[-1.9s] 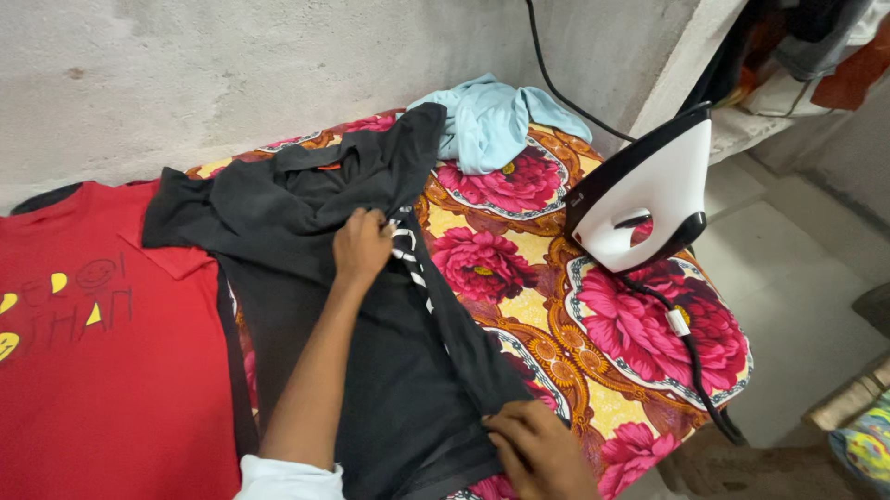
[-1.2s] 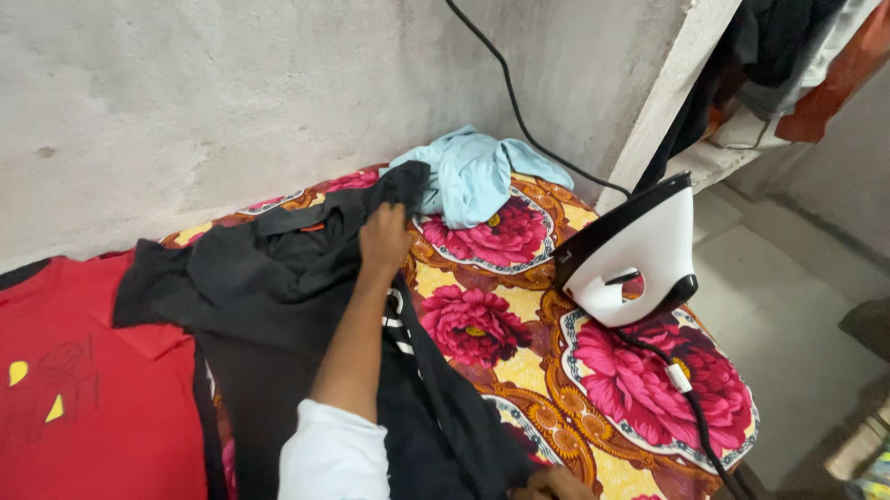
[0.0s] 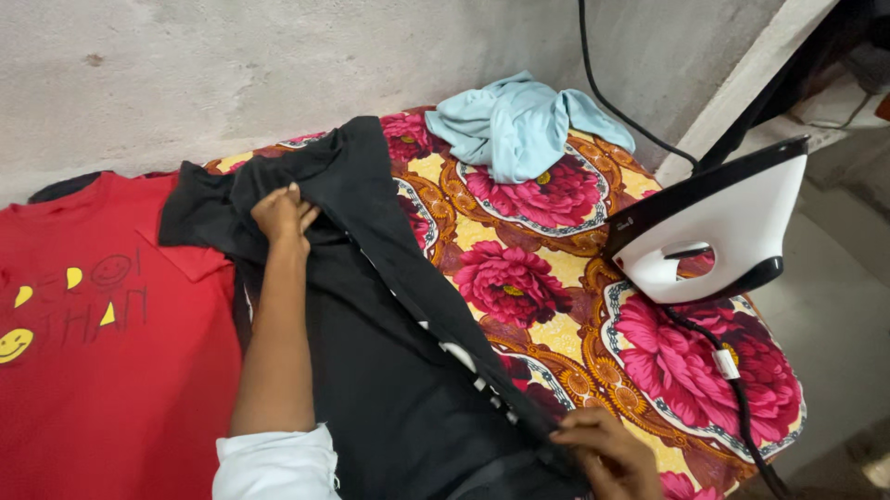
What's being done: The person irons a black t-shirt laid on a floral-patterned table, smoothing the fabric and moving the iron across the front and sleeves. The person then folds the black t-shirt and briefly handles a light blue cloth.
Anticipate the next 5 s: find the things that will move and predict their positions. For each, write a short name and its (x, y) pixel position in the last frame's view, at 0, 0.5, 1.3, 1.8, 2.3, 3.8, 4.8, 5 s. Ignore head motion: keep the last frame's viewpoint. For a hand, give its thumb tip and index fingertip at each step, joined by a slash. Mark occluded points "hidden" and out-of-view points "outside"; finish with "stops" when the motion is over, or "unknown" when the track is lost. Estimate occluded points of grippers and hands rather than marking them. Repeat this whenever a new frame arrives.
black printed t-shirt: (355, 312) (428, 295) (376, 321) (423, 292) (425, 297) (393, 333) (348, 372) (337, 381)
left hand: (296, 188)/(298, 188) (481, 156)/(492, 141) (394, 184)/(383, 174) (488, 141)/(477, 127) (536, 318)/(531, 285) outside outside outside
right hand: (580, 451)/(563, 439) (660, 393)/(661, 377) (540, 486)/(534, 473) (665, 426)/(668, 408) (662, 449)/(652, 419) outside outside outside

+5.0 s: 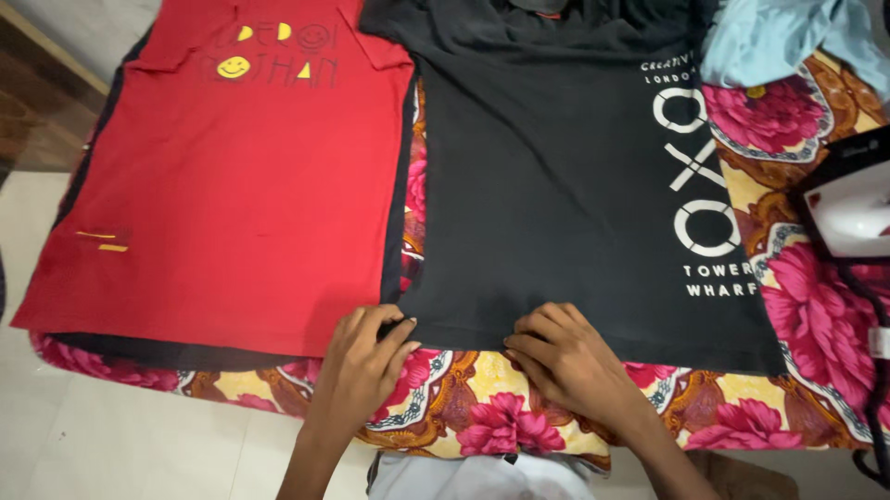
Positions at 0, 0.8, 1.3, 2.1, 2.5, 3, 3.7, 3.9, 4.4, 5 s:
black printed t-shirt: (570, 174) (593, 164) (623, 175) (604, 154) (598, 153) (595, 159) (593, 144) (598, 146) (589, 142) (576, 166)
left hand: (414, 344)/(412, 319) (450, 234)/(450, 222) (485, 61)/(480, 39) outside outside outside (398, 44)/(392, 37) (390, 38)/(387, 33) (470, 36)/(483, 6) (678, 11)/outside
right hand: (516, 363)/(511, 346) (515, 265)/(504, 224) (539, 99)/(532, 93) outside outside outside (476, 96)/(467, 66) (473, 97)/(465, 66) (580, 47)/(582, 23) (709, 35)/(717, 14)

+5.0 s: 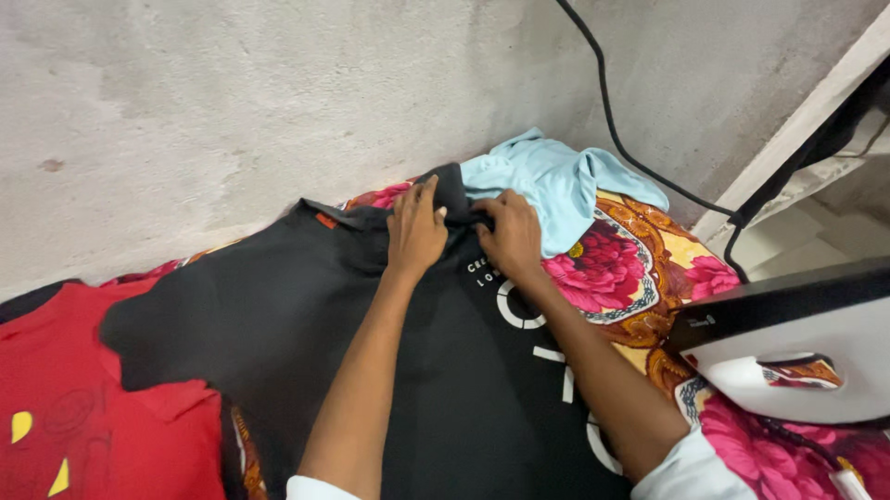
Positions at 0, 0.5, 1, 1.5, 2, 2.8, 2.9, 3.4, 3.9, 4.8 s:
black printed t-shirt: (417, 403) (405, 391) (420, 381) (413, 389) (421, 383) (418, 370) (411, 366) (415, 348) (413, 346) (408, 355)
light blue cloth: (556, 183) (551, 179) (570, 137) (562, 169) stops
left hand: (443, 213)/(432, 177) (437, 215)/(433, 199) (440, 204)/(433, 191) (406, 215)/(406, 206) (412, 212)/(400, 191) (395, 200)/(378, 174) (386, 194)/(385, 170) (382, 156)/(374, 156) (366, 187)/(367, 152) (296, 218)/(305, 199)
right hand: (478, 228)/(475, 210) (497, 214)/(503, 163) (575, 137)/(561, 107) (445, 202)/(459, 183) (500, 137)/(500, 126) (445, 194)/(440, 164) (441, 190)/(444, 156) (444, 186)/(448, 176) (449, 177)/(455, 154) (380, 191)/(375, 171)

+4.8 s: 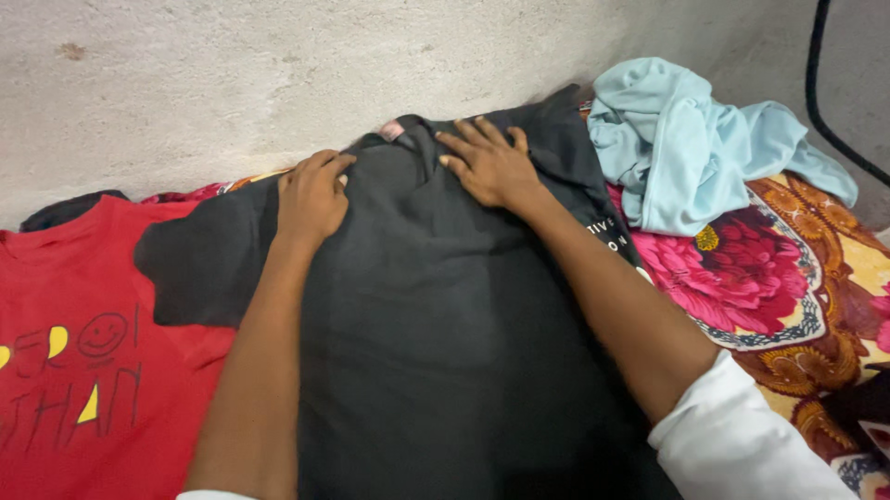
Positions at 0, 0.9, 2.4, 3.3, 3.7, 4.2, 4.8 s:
black printed t-shirt: (452, 368) (453, 363) outside outside outside outside outside
white and black iron: (865, 417) (865, 417) (865, 417) (865, 417) (865, 417) (865, 417) outside
left hand: (338, 184)/(351, 161) (291, 228)/(272, 198) outside outside outside outside outside
right hand: (444, 163)/(441, 134) (476, 175)/(474, 140) outside outside outside outside outside

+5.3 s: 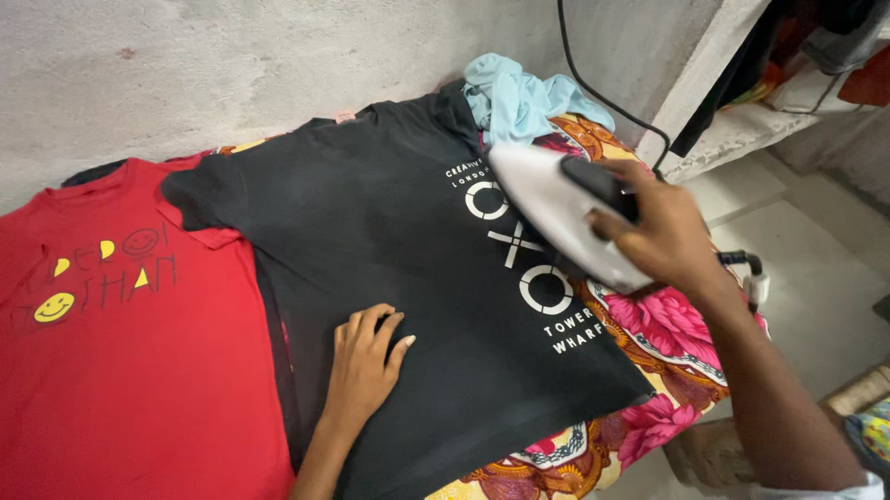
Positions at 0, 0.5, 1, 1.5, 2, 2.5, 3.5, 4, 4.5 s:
black printed t-shirt: (403, 278) (403, 278) (403, 278) (403, 278) (403, 278) (404, 271) (405, 291) (384, 287) (402, 282)
white and black iron: (573, 215) (512, 247) (462, 210) (528, 308) (465, 235) (444, 287) (402, 318) (345, 231) (355, 336)
left hand: (410, 337)/(398, 312) (405, 279)/(400, 259) (394, 259)/(386, 237) (386, 260)/(382, 237) (379, 254)/(377, 231) (335, 254)/(332, 233) (301, 267)/(301, 238) (295, 276)/(272, 246) (287, 272)/(261, 242)
right hand: (592, 223)/(606, 168) (495, 225)/(479, 183) (460, 187)/(428, 150) (540, 279)/(507, 230) (469, 200)/(435, 167) (426, 262)/(414, 222) (388, 284)/(379, 246) (314, 196)/(309, 165) (343, 310)/(322, 274)

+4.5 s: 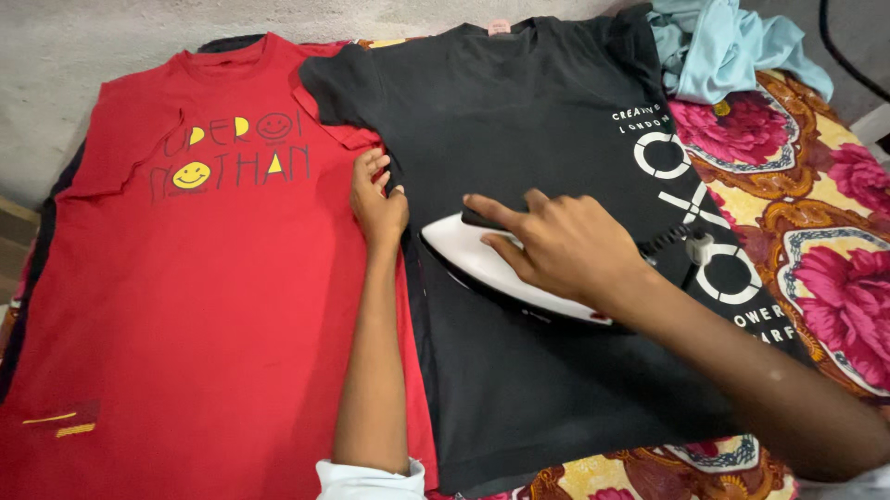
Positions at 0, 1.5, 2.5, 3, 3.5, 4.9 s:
black printed t-shirt: (542, 222) (550, 205) (545, 199) (530, 200) (546, 204) (540, 187)
white and black iron: (521, 267) (547, 383) (525, 382) (530, 398) (610, 388) (727, 261)
left hand: (398, 189)/(381, 152) (394, 180)/(383, 145) (387, 176)/(377, 141) (377, 178)/(368, 145) (392, 178)/(387, 145) (546, 213)/(531, 173)
right hand: (488, 237)/(469, 194) (535, 375)/(493, 316) (523, 407)/(464, 365) (533, 431)/(475, 385) (610, 392)/(566, 328) (698, 216)/(700, 164)

